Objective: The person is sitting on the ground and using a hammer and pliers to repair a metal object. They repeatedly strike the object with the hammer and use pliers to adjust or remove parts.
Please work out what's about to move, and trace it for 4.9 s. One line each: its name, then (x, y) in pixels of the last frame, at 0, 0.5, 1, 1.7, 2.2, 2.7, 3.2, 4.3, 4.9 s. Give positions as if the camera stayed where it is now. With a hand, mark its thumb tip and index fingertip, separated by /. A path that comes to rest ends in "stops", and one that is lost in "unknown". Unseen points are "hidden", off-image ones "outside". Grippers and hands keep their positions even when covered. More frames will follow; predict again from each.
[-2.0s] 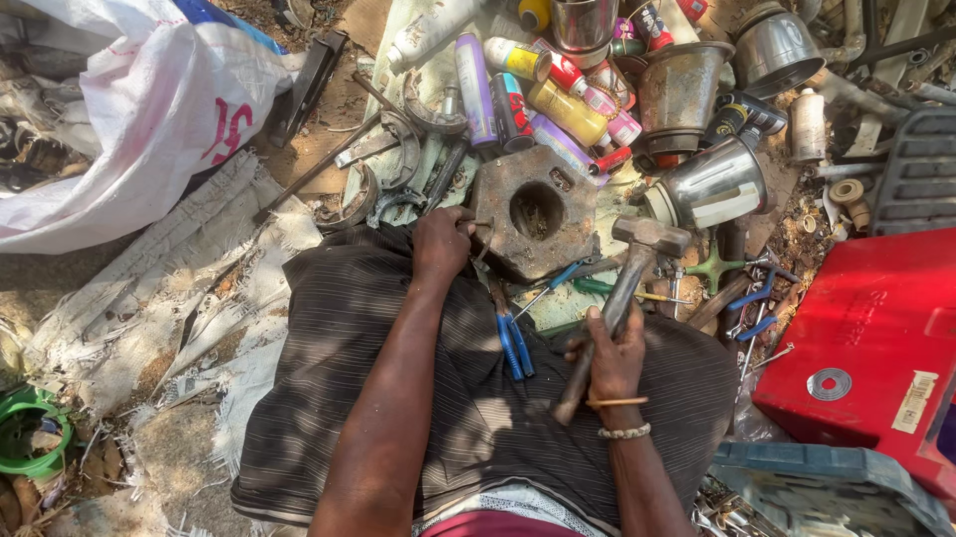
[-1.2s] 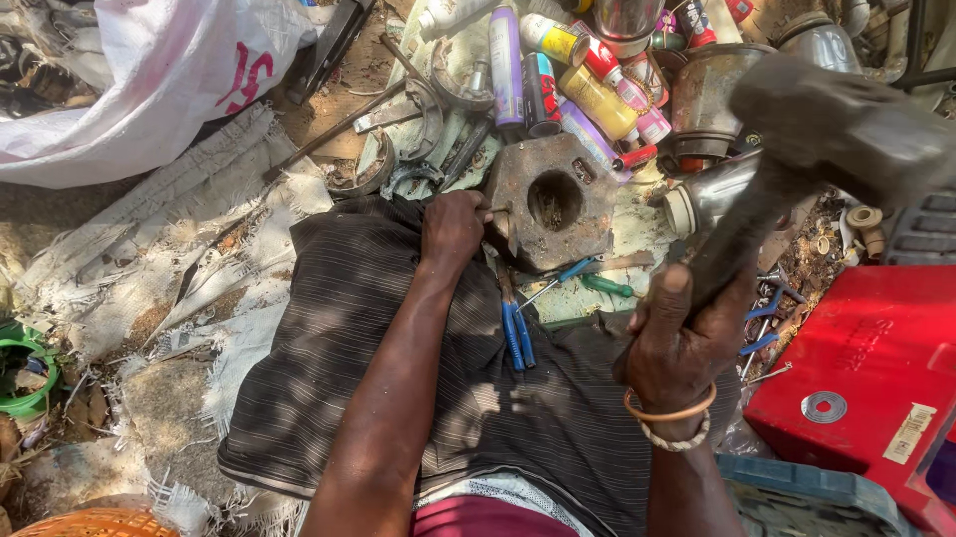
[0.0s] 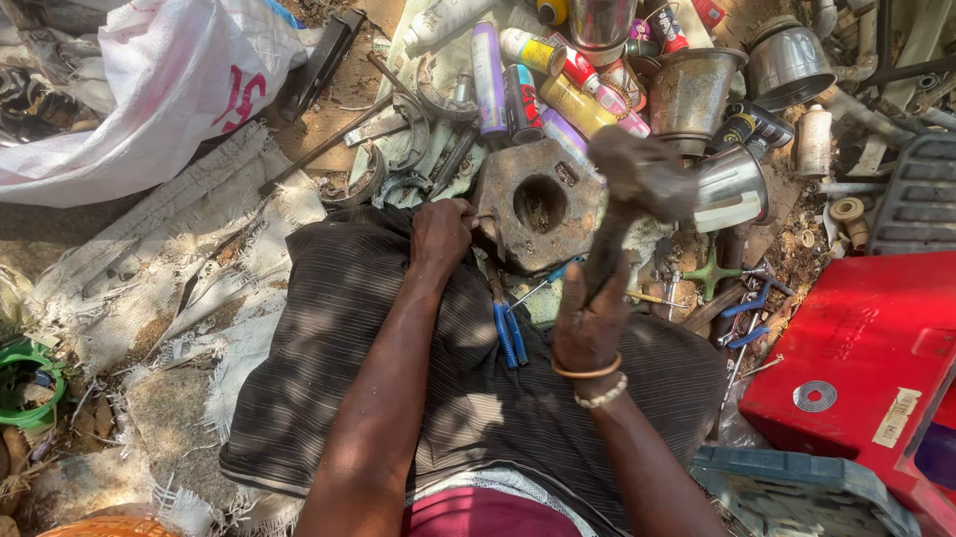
steel hammer: (624, 206) (638, 200) (591, 225) (560, 208) (603, 198) (643, 203) (613, 205) (554, 265) (554, 265)
blue-handled pliers: (505, 316) (505, 316) (505, 316) (505, 316) (505, 316) (505, 316) (505, 316) (503, 342) (569, 381)
small dark metal rod part: (481, 218) (474, 218) (481, 215) (484, 225) (480, 225) (479, 227) (478, 220) (471, 264) (496, 304)
left hand: (472, 216)/(473, 211) (468, 218)/(467, 212) (475, 216)/(470, 216) (478, 229)/(471, 229) (469, 226)/(467, 226) (472, 228)/(467, 232) (472, 222)/(469, 218) (463, 269)/(475, 260) (499, 312)/(500, 302)
right hand: (581, 261)/(607, 232) (584, 254)/(606, 235) (577, 278)/(583, 259) (555, 285)/(584, 244) (572, 269)/(604, 230) (580, 265)/(614, 234) (586, 274)/(603, 243) (500, 341)/(507, 340) (562, 412)/(548, 371)

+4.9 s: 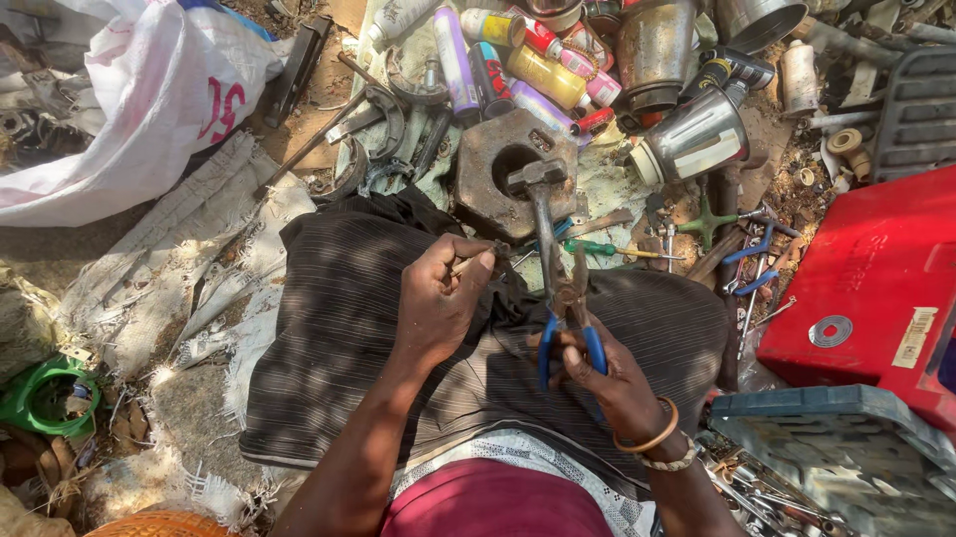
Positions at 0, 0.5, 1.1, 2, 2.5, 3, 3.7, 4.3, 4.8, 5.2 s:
blue-handled pliers: (571, 316) (556, 318) (553, 324) (567, 300) (573, 304) (573, 311) (556, 330) (569, 311) (503, 348) (504, 326)
small dark metal rod part: (487, 249) (494, 264) (516, 259) (500, 232) (528, 255) (538, 260) (537, 269) (552, 256) (522, 271) (546, 313)
left hand: (490, 254)/(492, 249) (503, 266)/(496, 262) (512, 252)/(528, 252) (504, 229)/(497, 221) (526, 248)/(512, 248) (545, 267)/(532, 265) (529, 269)/(540, 266) (558, 268)/(548, 245) (522, 280)/(529, 254) (528, 326)/(539, 305)
right hand: (568, 348)/(553, 316) (550, 340)/(554, 288) (540, 341)/(531, 335) (569, 331)/(551, 304) (563, 320)/(577, 273) (562, 323)/(583, 281) (565, 348)/(540, 369) (573, 334)/(553, 322) (510, 340)/(515, 329) (550, 332)/(538, 302)

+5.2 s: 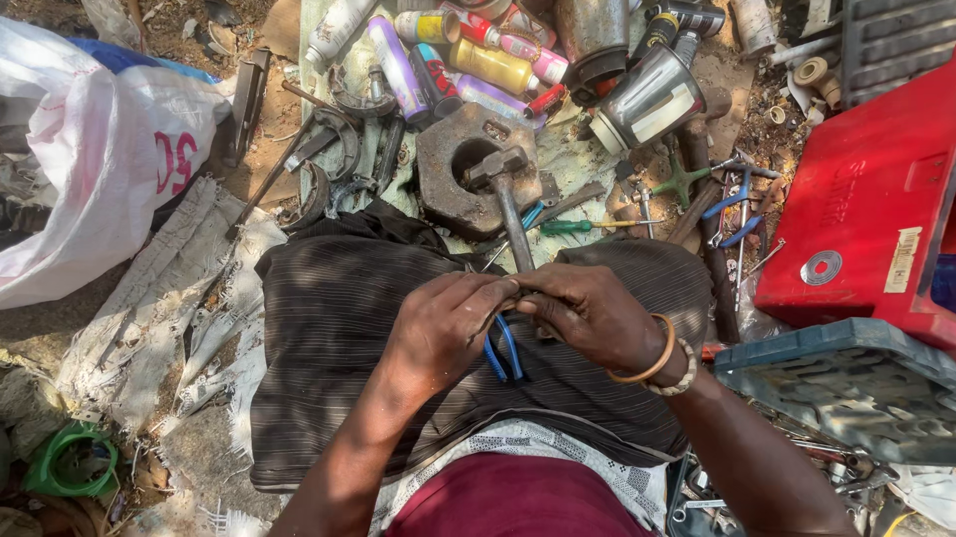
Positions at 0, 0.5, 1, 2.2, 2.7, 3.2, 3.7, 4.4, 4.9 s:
small red spray can: (545, 98) (545, 98) (545, 98) (545, 98) (545, 98) (545, 98) (545, 98) (572, 125) (575, 165)
small dark metal rod part: (515, 294) (549, 356) (617, 316) hidden (521, 291) (494, 319) hidden hidden hidden
left hand: (499, 310)/(504, 288) (544, 373)/(538, 356) (425, 310)/(426, 286) outside (507, 303)/(503, 277) (477, 311)/(475, 300) (371, 182)/(364, 176) (550, 121)/(566, 111) (573, 167)/(566, 158)
right hand: (524, 312)/(510, 285) (604, 381)/(563, 354) (617, 331)/(597, 318) (545, 314)/(532, 293) (537, 308)/(526, 277) (506, 337)/(500, 317) (540, 283)/(531, 274) (514, 257)/(527, 232) (509, 259)/(527, 234)

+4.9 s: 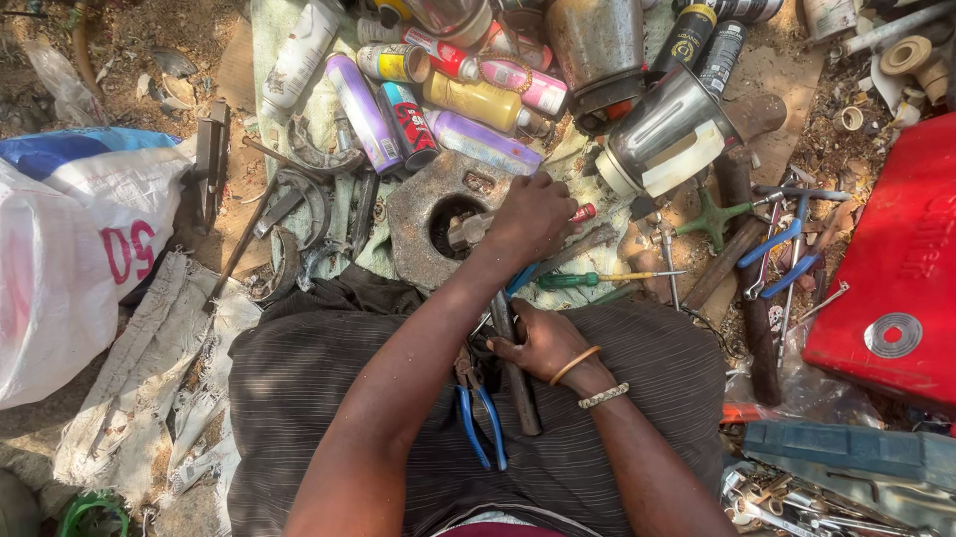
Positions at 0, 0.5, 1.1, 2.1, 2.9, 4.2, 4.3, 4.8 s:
steel hammer: (500, 310) (500, 310) (500, 310) (429, 339) (492, 308) stops
blue-handled pliers: (474, 400) (474, 400) (474, 400) (474, 400) (517, 423) (410, 363) (414, 358) (421, 380)
small steel mixer jar with cream handle: (453, 16) outside (445, 271) (409, 346) (347, 288) (379, 303) (377, 300) (392, 312)
left hand: (571, 227)/(563, 214) (459, 44)/(480, 34) (441, 323)/(450, 317) (354, 314)/(412, 300) (263, 290)/(316, 260) (302, 270)/(353, 265) (308, 272)/(353, 265) (344, 275)/(372, 267)
right hand: (490, 349)/(517, 306) (491, 340)/(522, 295) (519, 308)/(529, 285) (390, 360)/(440, 289) (492, 475)/(485, 420) (413, 375)/(434, 363) (411, 375)/(438, 367) (401, 391)/(431, 405)

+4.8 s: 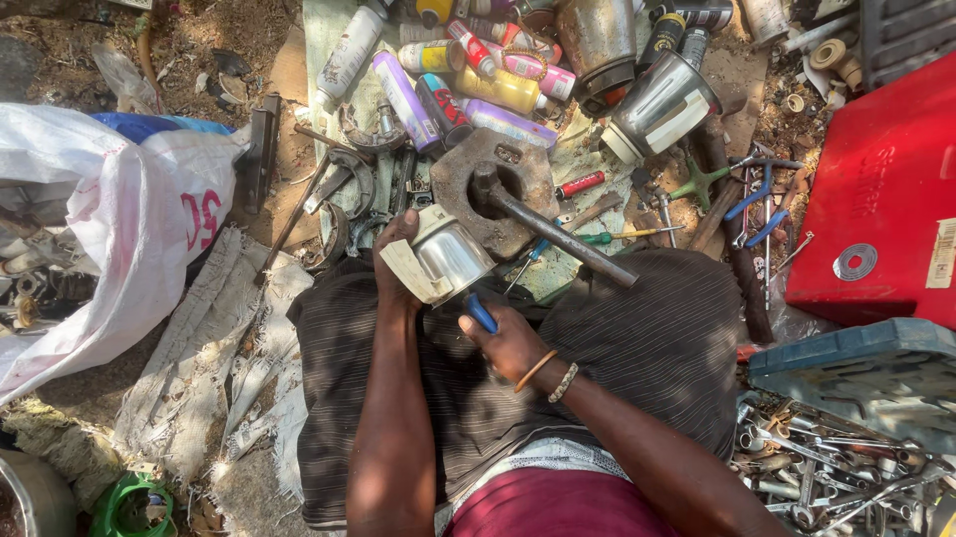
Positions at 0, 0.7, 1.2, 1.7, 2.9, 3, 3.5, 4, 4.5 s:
blue-handled pliers: (476, 309) (495, 312) (478, 339) (511, 330) stops
small steel mixer jar with cream handle: (444, 258) (452, 265) (431, 269) (440, 254) (466, 266) (464, 264) (451, 255) (440, 221) (449, 253)
left hand: (409, 218)/(426, 219) (416, 225)/(433, 229) (374, 235)/(397, 225) (386, 224)/(424, 211) (424, 234)/(442, 214) (424, 233)/(443, 215) (413, 227)/(435, 212) (405, 210)/(434, 205) (397, 227)/(429, 220)
right hand: (458, 322)/(481, 341) (482, 322)/(495, 313) (468, 341)/(463, 356) (491, 326)/(502, 305) (471, 259)/(464, 249) (465, 261)/(459, 250) (485, 257)/(476, 251) (367, 436)/(356, 318) (449, 295)/(449, 267)

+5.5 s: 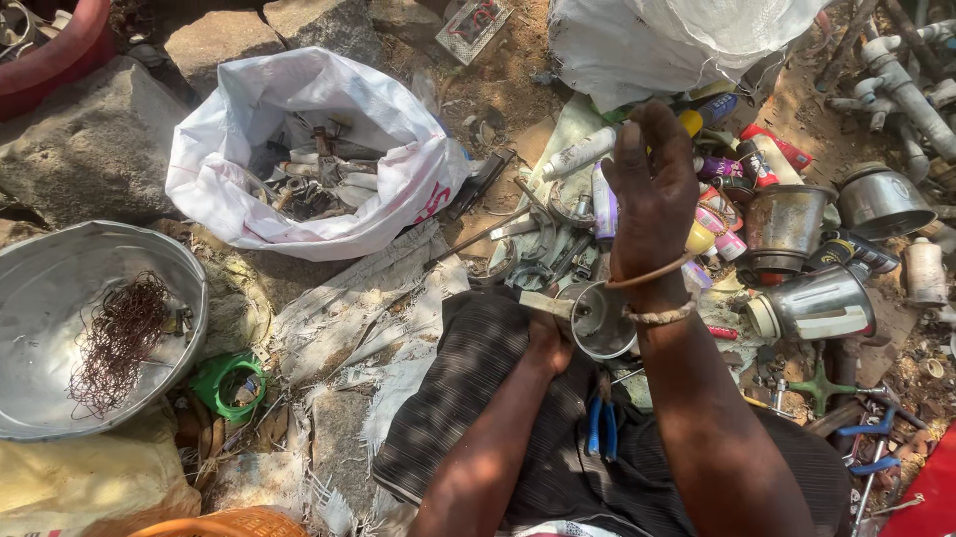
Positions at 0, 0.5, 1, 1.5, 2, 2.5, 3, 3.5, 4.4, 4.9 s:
steel hammer: (697, 333) (697, 333) (697, 333) (697, 333) (697, 333) (697, 333) (678, 336) (668, 339) (764, 335) (843, 331)
small steel mixer jar with cream handle: (600, 319) (639, 365) (669, 360) (675, 360) (677, 375) (661, 349) (616, 247) (617, 263) (663, 311) (651, 327)
left hand: (553, 289)/(576, 293) (597, 316)/(622, 329) (617, 338)/(626, 335) (632, 356)/(634, 342) (628, 367)/(638, 349) (599, 307)/(626, 336) (603, 276)/(583, 259) (598, 285)/(580, 277) (629, 328)/(621, 312) (626, 323)/(620, 305)
right hand: (630, 160)/(644, 131) (662, 365)/(668, 347) (709, 369)/(708, 351) (716, 371)/(710, 355) (717, 379)/(719, 357) (699, 355)/(707, 326) (697, 385)/(727, 369) (655, 371)/(652, 363) outside (758, 418)/(772, 426)

